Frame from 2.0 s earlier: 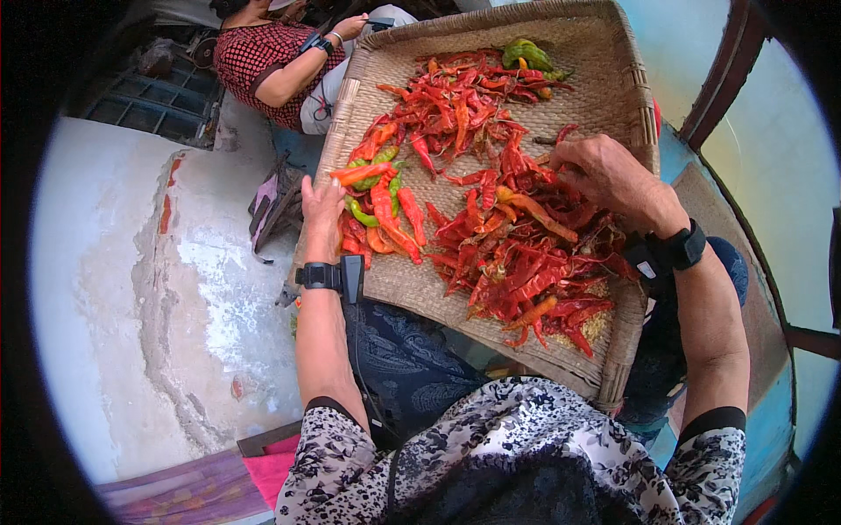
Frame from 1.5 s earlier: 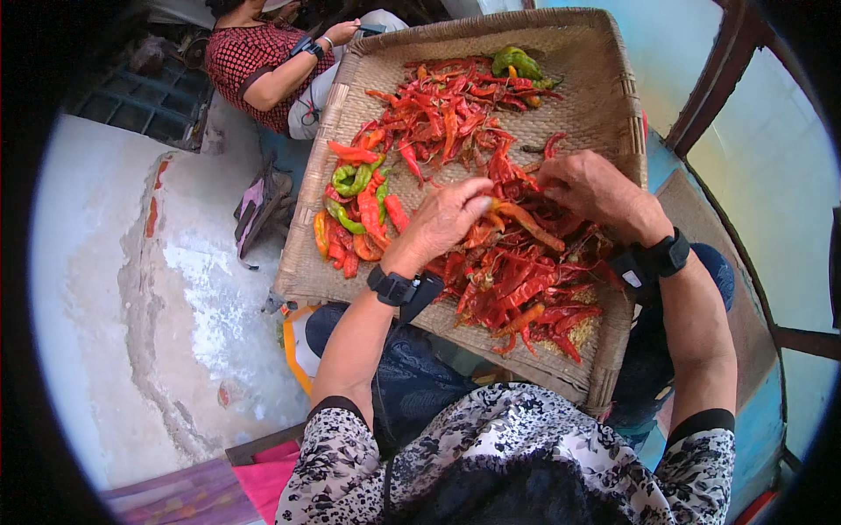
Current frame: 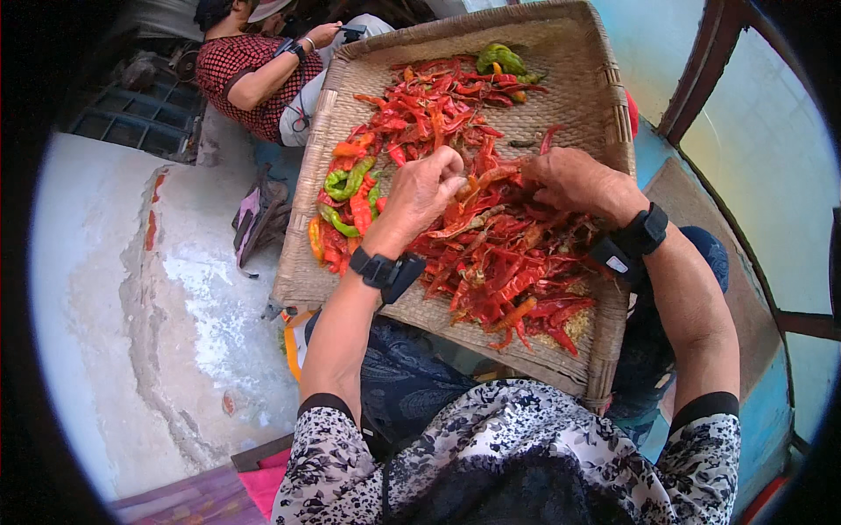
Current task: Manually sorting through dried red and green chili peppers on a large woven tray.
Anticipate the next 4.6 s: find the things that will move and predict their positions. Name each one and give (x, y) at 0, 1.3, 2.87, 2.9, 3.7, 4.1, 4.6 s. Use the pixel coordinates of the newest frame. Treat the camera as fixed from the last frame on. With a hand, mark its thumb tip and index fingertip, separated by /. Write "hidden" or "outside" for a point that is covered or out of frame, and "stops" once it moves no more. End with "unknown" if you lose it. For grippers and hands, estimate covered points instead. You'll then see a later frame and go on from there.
long orange chili: (484, 180) hidden (455, 151) (448, 138) (452, 96) stops
left hand: (459, 184)/(453, 175) (518, 170)/(517, 147) (435, 126)/(444, 116) (422, 113)/(429, 103) (490, 174)/(492, 153) (410, 102)/(406, 85) (500, 173)/(502, 161)
right hand: (544, 195)/(535, 183) (536, 159)/(539, 150) (541, 172)/(530, 157) (542, 171)/(532, 155) (544, 168)/(529, 151) (551, 195)/(546, 185) (555, 166)/(552, 159)

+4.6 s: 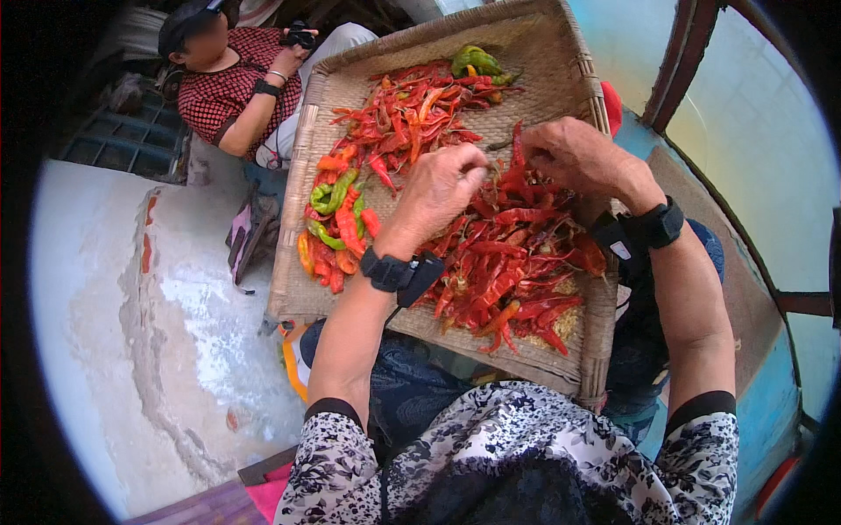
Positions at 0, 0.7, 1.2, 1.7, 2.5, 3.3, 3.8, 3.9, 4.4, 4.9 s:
curved dark red chili: (518, 147) (518, 147) (518, 147) (518, 147) (445, 71) hidden hidden hidden hidden hidden
hooked red chili: (443, 192) (443, 192) (443, 192) (443, 192) (443, 192) (465, 172) hidden hidden hidden hidden
long flat red chili: hidden hidden hidden hidden hidden hidden hidden hidden (502, 180) (521, 128)
left hand: (481, 177)/(483, 165) (476, 143)/(478, 139) (499, 191)/(479, 191) (444, 110)/(439, 94) (445, 110)/(436, 102) (463, 176)/(452, 178) (389, 104)/(382, 88) (422, 121)/(419, 108) (483, 186)/(480, 178) (467, 163)/(463, 151)
right hand: (536, 165)/(533, 159) (521, 134)/(518, 122) (527, 128)/(521, 117) (539, 100)/(536, 92) (531, 107)/(527, 101) (502, 170)/(497, 151) (518, 162)/(511, 142) (521, 186)/(515, 172) (524, 191)/(531, 179) (526, 126)/(539, 128)

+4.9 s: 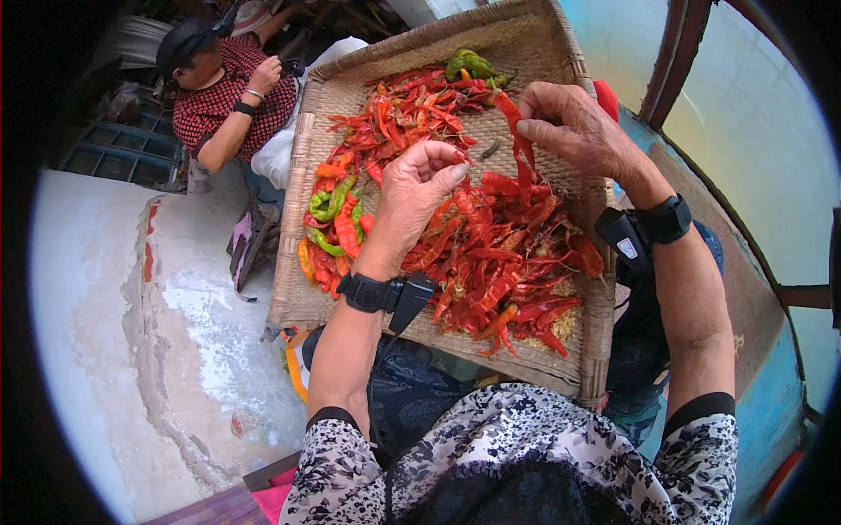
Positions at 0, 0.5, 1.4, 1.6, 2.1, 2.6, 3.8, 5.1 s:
long flat red chili: (516, 131) (514, 150) hidden hidden hidden hidden hidden hidden
left hand: (463, 167)/(459, 155) (397, 97)/(354, 80) (503, 181)/(499, 154) (484, 170)/(477, 127) (491, 169)/(495, 147) (501, 191)/(501, 179) (500, 185)/(494, 177) (396, 116)/(386, 102)
right hand: (522, 129)/(535, 130) (518, 142)/(525, 138) (527, 156)/(518, 142) (535, 165)/(518, 146) (537, 182)/(540, 168) (537, 135)/(532, 128) (547, 200)/(540, 192) (534, 134)/(525, 109)

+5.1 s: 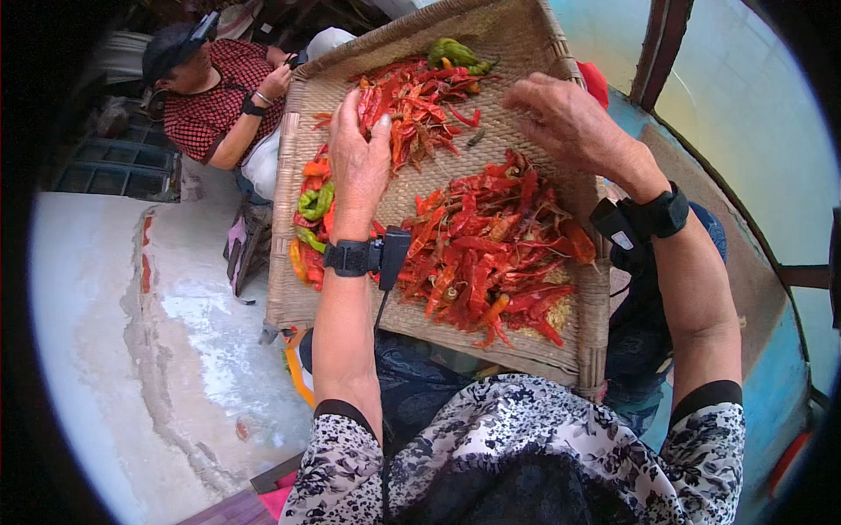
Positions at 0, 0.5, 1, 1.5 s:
long dark red chili: hidden hidden (484, 165) (390, 113)
left hand: (376, 111)/(366, 97) (486, 192)/(483, 179) (473, 173)/(471, 165) (372, 118)/(367, 111)
right hand: (518, 119)/(507, 95) (527, 173)/(518, 161) (497, 191)/(489, 170) (511, 178)/(504, 157)

